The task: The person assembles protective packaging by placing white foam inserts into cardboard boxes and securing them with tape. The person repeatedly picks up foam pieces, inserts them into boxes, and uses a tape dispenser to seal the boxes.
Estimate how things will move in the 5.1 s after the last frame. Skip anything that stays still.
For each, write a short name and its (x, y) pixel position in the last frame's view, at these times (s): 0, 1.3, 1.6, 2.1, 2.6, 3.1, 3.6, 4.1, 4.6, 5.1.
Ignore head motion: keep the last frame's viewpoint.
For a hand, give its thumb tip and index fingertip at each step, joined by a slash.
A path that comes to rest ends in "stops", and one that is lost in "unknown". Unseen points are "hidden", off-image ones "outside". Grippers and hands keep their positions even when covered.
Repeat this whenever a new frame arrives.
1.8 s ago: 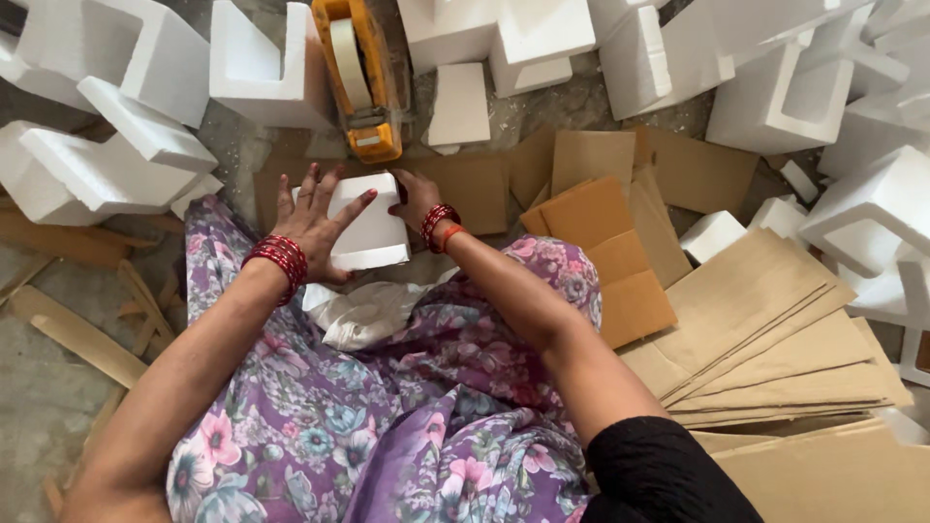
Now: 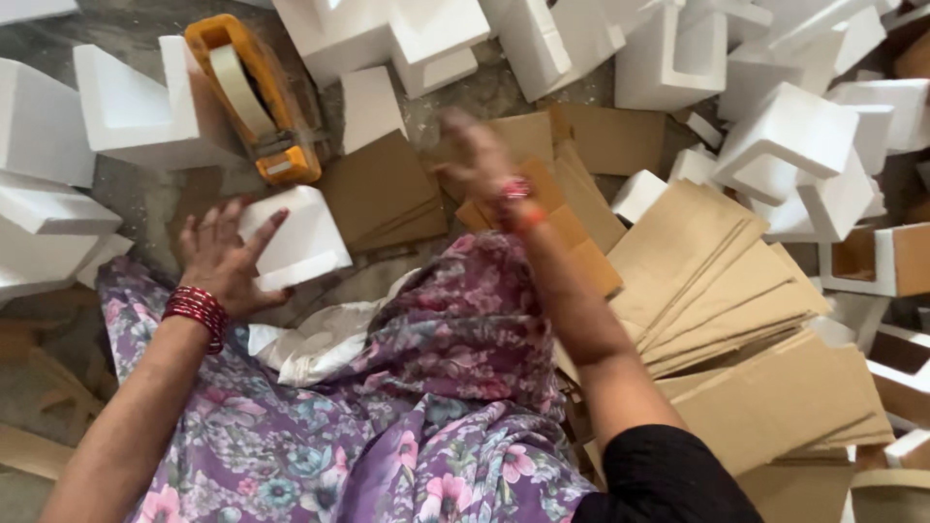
white U-shaped foam insert: (295, 237) (298, 232) (299, 233) (280, 274) (276, 267) (283, 295) (318, 270) (315, 275) (311, 269) (311, 265)
creased orange-brown cardboard strip: (564, 237) (611, 141) (438, 134) (286, 223) (306, 216) (304, 234) (307, 250) (307, 258) (306, 253) (295, 253)
left hand: (288, 302)/(287, 216) (296, 293)/(287, 204) (295, 293)/(288, 206) (302, 298)/(280, 229) (299, 292)/(287, 221) (266, 237)/(251, 204) (266, 235)/(262, 226) (275, 235)/(274, 223) (278, 232)/(274, 195) (290, 224)/(276, 198)
right hand: (435, 184)/(442, 130) (640, 165)/(647, 143) (501, 175)/(504, 167) (338, 223)/(327, 205) (336, 218)/(336, 199) (339, 227)/(331, 208) (340, 226)/(343, 223) (346, 229)/(347, 228) (348, 220)/(355, 215) (315, 218)/(301, 182)

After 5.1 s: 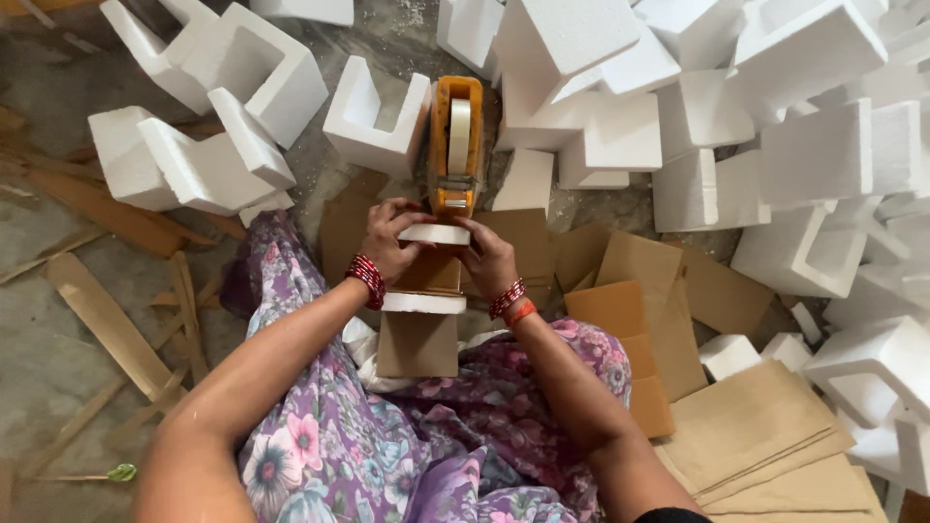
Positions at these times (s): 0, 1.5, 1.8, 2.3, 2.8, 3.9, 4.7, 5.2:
white U-shaped foam insert: (424, 283) (425, 291) (424, 294) (428, 296) (428, 305) (429, 312) (445, 288) (446, 292)
creased orange-brown cardboard strip: (430, 270) (428, 275) (429, 279) (438, 279) (436, 291) (437, 304) (441, 277) (434, 277)
left hand: (428, 244)/(429, 219) (422, 253)/(435, 225) (424, 256)/(437, 227) (415, 260)/(439, 237) (419, 267)/(439, 245) (422, 273)/(436, 252) (414, 242)/(419, 223) (424, 250)/(445, 227)
right hand: (451, 248)/(457, 216) (455, 276)/(458, 272) (451, 278)/(466, 272) (470, 255)/(477, 245) (459, 208)/(454, 217) (463, 246)/(469, 228) (462, 172)/(475, 180) (449, 267)/(445, 273)

